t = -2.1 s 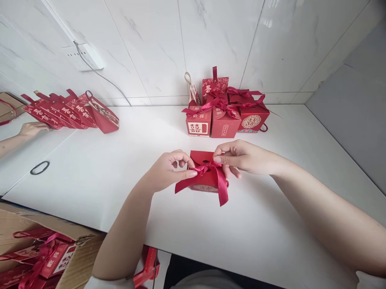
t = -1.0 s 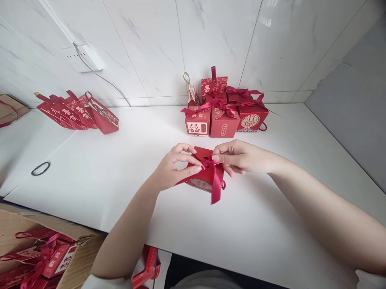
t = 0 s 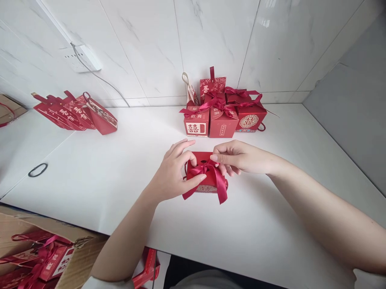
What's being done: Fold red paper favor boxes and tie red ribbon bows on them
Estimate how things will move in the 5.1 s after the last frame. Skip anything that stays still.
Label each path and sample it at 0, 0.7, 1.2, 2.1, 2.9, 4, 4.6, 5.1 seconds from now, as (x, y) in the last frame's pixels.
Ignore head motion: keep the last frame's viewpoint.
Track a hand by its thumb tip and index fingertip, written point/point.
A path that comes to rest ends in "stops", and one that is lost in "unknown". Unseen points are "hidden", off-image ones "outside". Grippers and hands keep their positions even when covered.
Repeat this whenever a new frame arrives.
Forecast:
left hand: (202, 176)/(195, 170) (199, 171)/(195, 171) (198, 166)/(199, 165) (195, 164)/(194, 163) (196, 161)/(196, 163) (196, 164)/(197, 166) (192, 157)/(187, 172) (192, 157)/(187, 171)
right hand: (211, 162)/(223, 168) (210, 163)/(222, 168) (211, 162)/(222, 167) (211, 163)/(222, 168) (210, 160)/(219, 170) (208, 163)/(218, 171) (210, 159)/(221, 165) (213, 154)/(222, 162)

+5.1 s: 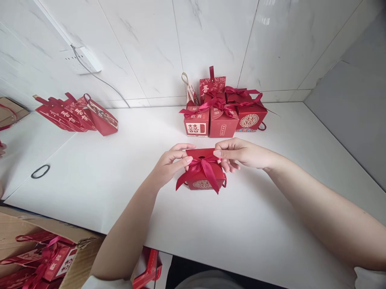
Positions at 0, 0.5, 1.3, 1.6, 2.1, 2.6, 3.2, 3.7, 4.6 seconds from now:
red paper favor box with ribbon bow: (203, 169) (204, 167) (205, 166) (205, 167) (206, 168) (205, 164) (205, 164) (204, 161) (210, 163)
left hand: (192, 158)/(187, 171) (193, 156)/(187, 169) (192, 154)/(189, 169) (196, 158)/(189, 170) (196, 157)/(189, 170) (193, 155)/(187, 167) (190, 152)/(188, 165) (191, 153)/(196, 149) (210, 175)/(216, 158)
right hand: (213, 154)/(222, 162) (214, 154)/(224, 160) (216, 147)/(220, 162) (214, 152)/(222, 164) (216, 150)/(221, 163) (214, 151)/(223, 159) (216, 146)/(219, 159) (215, 143)/(221, 155) (220, 135)/(223, 138)

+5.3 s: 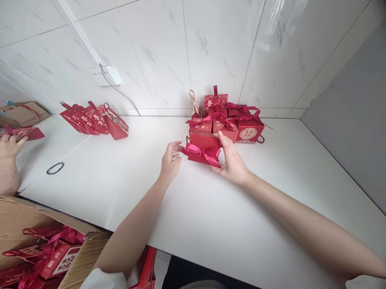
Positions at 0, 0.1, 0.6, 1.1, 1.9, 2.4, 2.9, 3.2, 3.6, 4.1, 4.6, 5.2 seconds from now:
red paper favor box with ribbon bow: (203, 149) (201, 155) (202, 154) (201, 155) (195, 156) (190, 152) (195, 154) (192, 150) (197, 154) (204, 173) (208, 175) (207, 176)
left hand: (181, 158)/(181, 142) (178, 152)/(182, 151) (198, 161)/(196, 164) (194, 169)/(191, 165) (195, 157)/(185, 142) (190, 152)/(182, 144) (188, 152)/(191, 146) (187, 149)/(184, 143) (191, 151)/(187, 143) (200, 170)/(193, 147) (211, 178)/(207, 152) (215, 183)/(207, 151)
right hand: (212, 164)/(218, 130) (210, 167)/(217, 136) (209, 167)/(216, 138) (208, 169)/(216, 139) (204, 174)/(212, 143) (203, 170)/(209, 175) (206, 166)/(212, 169) (207, 166)/(211, 173) (218, 153)/(225, 171) (214, 156)/(222, 162) (214, 169)/(210, 170) (213, 167)/(212, 175)

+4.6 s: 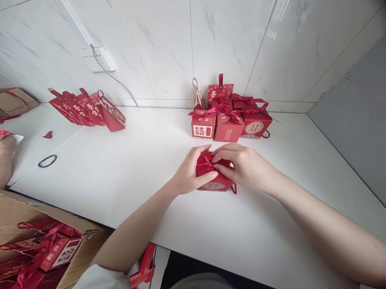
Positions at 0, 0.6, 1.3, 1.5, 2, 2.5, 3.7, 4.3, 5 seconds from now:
left hand: (216, 174)/(212, 147) (220, 180)/(211, 145) (202, 153)/(206, 143) (211, 163)/(215, 163) (216, 171)/(217, 173) (214, 163)/(214, 160) (217, 167)/(215, 164) (217, 168)/(214, 165) (217, 168)/(211, 158)
right hand: (219, 165)/(215, 166) (218, 163)/(217, 171) (224, 149)/(223, 153) (228, 142)/(238, 166) (222, 152)/(230, 162) (221, 160)/(219, 157) (225, 141)/(232, 154) (220, 160)/(218, 164) (217, 162)/(218, 165)

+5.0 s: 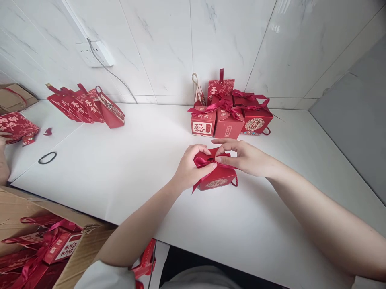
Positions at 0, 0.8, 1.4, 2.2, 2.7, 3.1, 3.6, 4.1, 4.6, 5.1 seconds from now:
red paper favor box with ribbon bow: (215, 169) (214, 169) (208, 166) (210, 164) (211, 165) (210, 165) (210, 165) (210, 165) (211, 166) (215, 168)
left hand: (215, 165)/(210, 155) (198, 158)/(194, 160) (200, 155)/(193, 160) (201, 154)/(203, 147) (208, 159)/(210, 157) (206, 158)/(207, 159) (207, 156)/(207, 162) (205, 157)/(204, 162) (206, 159)/(205, 163) (216, 173)/(223, 159)
right hand: (216, 158)/(216, 162) (224, 154)/(227, 159) (219, 157)/(222, 159) (221, 155)/(221, 147) (219, 152)/(216, 155) (217, 155)/(215, 158) (219, 153)/(215, 157) (215, 158)/(214, 161) (216, 158)/(215, 163) (233, 143)/(242, 155)

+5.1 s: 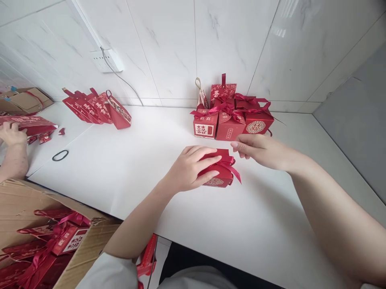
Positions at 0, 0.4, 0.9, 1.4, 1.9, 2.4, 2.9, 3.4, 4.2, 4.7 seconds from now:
red paper favor box with ribbon bow: (215, 168) (216, 168) (214, 168) (212, 161) (210, 153) (212, 162) (212, 162) (213, 162) (210, 169) (208, 168)
left hand: (216, 172)/(223, 159) (215, 171)/(224, 165) (201, 151)/(197, 155) (199, 150)/(194, 161) (199, 148)/(194, 158) (197, 146)/(197, 146) (200, 156)/(195, 160) (203, 157)/(195, 165) (203, 161)/(190, 166) (200, 158)/(187, 162)
right hand: (232, 144)/(241, 156) (228, 154)/(235, 162) (222, 153)/(233, 162) (223, 150)/(228, 151) (223, 144)/(227, 148) (227, 142)/(231, 148) (225, 150)/(228, 150) (224, 153)/(232, 161) (222, 160)/(233, 164) (221, 159)/(232, 163)

